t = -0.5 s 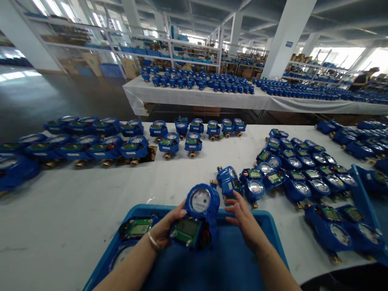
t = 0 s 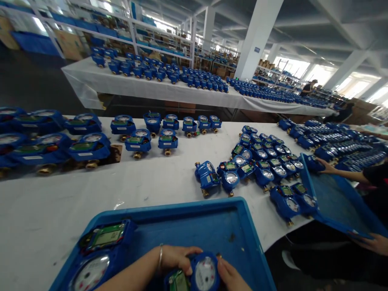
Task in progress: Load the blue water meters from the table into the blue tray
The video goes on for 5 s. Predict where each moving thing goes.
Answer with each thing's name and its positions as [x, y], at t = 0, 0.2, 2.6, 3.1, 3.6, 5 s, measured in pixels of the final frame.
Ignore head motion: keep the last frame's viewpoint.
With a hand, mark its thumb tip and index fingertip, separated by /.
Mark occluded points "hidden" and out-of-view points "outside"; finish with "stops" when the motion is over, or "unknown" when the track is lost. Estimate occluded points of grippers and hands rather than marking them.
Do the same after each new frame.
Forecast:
blue water meter: [195, 275] [197, 278] [156, 231] stops
blue water meter: [207, 177] [207, 177] [206, 176] [219, 233] [215, 253] [192, 235]
left hand: [187, 278]/[205, 258] [194, 273]/[208, 256] unknown
right hand: [220, 264]/[211, 260] outside/[220, 253] [215, 176]/[214, 174] [239, 221]/[235, 212] [227, 232]/[221, 222] [204, 225]/[206, 212]

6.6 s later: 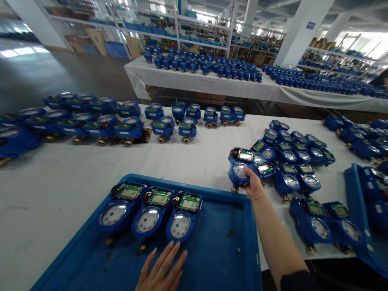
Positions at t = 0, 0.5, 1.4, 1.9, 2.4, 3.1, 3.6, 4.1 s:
blue water meter: [241, 167] [220, 225] [214, 217] [217, 210] stops
blue water meter: [262, 166] [262, 166] [262, 166] [262, 166] [262, 165] [263, 165] [277, 194] [250, 247]
left hand: [185, 272]/[188, 252] [189, 242]/[193, 228] [191, 240]/[193, 224] unknown
right hand: [244, 168]/[243, 168] [222, 232]/[231, 220] [219, 223]/[218, 216] [281, 175]/[276, 176] unknown

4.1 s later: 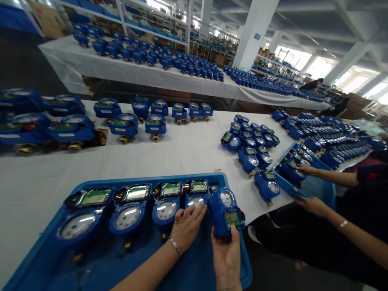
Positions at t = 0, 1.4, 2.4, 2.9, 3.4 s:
blue water meter: [227, 212] [221, 190] stops
blue water meter: [249, 158] [249, 158] hidden hidden [253, 191]
left hand: [201, 218]/[207, 207] [205, 208]/[213, 197] unknown
right hand: [233, 226]/[231, 223] [243, 212]/[242, 212] unknown

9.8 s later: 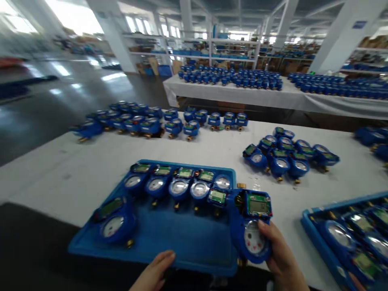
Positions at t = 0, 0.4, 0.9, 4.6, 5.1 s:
blue water meter: [115, 221] [86, 233] [83, 231] hidden [108, 224]
blue water meter: [253, 226] [159, 235] [131, 236] hidden [149, 230]
blue water meter: [255, 156] [255, 156] [255, 156] [248, 189] [235, 232]
left hand: [165, 256]/[170, 254] [114, 236]/[103, 223] [102, 242]/[104, 229] unknown
right hand: [259, 251]/[254, 240] [156, 232]/[151, 227] [124, 234]/[127, 226] [281, 206]/[265, 193] [254, 250]/[243, 221]

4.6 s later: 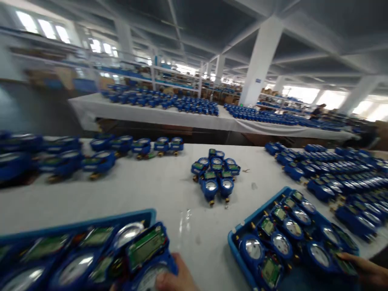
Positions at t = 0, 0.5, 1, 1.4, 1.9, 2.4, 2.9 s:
blue water meter: [149, 263] hidden hidden outside outside outside hidden
right hand: outside/[158, 269] outside outside outside outside outside unknown

